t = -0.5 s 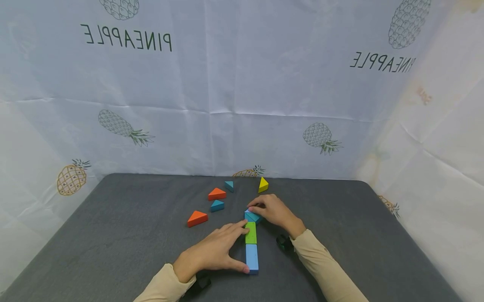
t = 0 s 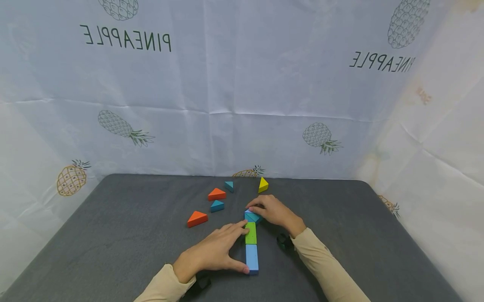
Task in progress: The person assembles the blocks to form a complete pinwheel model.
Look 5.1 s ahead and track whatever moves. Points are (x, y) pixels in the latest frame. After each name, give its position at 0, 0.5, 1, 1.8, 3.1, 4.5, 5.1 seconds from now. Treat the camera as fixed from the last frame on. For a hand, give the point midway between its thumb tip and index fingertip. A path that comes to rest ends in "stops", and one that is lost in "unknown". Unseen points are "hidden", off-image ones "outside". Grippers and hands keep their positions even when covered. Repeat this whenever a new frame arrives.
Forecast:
right hand: (248, 212) (248, 212) (247, 213) (249, 204) (260, 188) (258, 190) (256, 193)

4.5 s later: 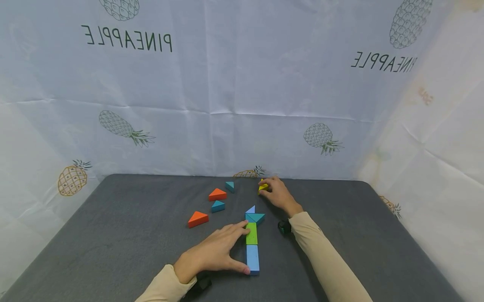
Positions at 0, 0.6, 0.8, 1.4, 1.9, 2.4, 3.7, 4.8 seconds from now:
yellow triangular block: (263, 187) (261, 191) (260, 190) (256, 193) (254, 195) (250, 199) (247, 204) (247, 205)
right hand: (259, 190) (256, 194) (256, 195) (252, 198) (250, 200) (249, 202) (246, 208) (248, 207)

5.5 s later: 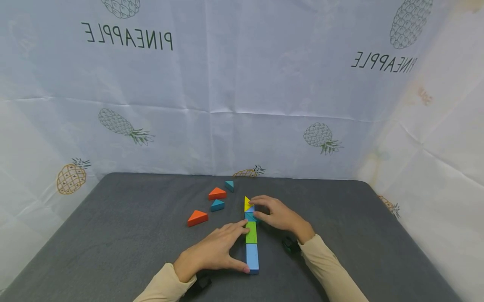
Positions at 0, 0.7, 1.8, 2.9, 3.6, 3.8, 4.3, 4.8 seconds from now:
left hand: (251, 251) (251, 252) (240, 228) (232, 197) (234, 189) (234, 189) (234, 189) (236, 192)
right hand: (251, 211) (252, 216) (247, 219) (246, 219) unknown

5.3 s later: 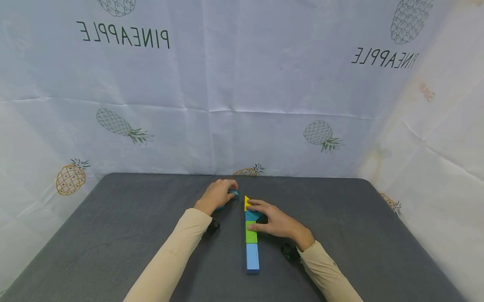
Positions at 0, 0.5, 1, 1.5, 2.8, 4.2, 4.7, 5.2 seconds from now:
small teal triangular block: (234, 194) (236, 198) (237, 198) (239, 205) stops
left hand: (235, 196) (236, 199) (238, 200) (239, 206) stops

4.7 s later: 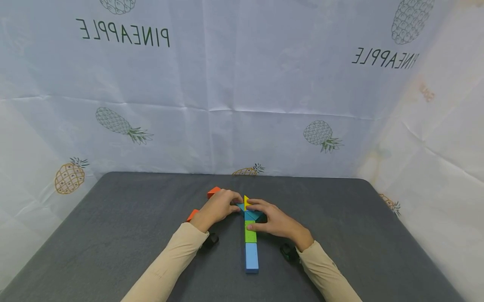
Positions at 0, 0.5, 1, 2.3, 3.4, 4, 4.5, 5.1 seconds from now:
orange triangular block: (213, 191) (213, 191) hidden (218, 192) (220, 190) (224, 193) (229, 202) (231, 210)
left hand: (241, 209) (240, 208) (229, 198) (219, 193) (221, 190) (226, 195) (229, 203) (232, 212)

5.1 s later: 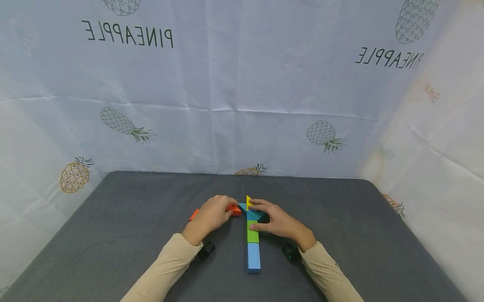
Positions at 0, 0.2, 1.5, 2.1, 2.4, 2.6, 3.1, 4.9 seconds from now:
left hand: (235, 212) (235, 214) (239, 211) (239, 211) (238, 210) (236, 208) (230, 205) (222, 208)

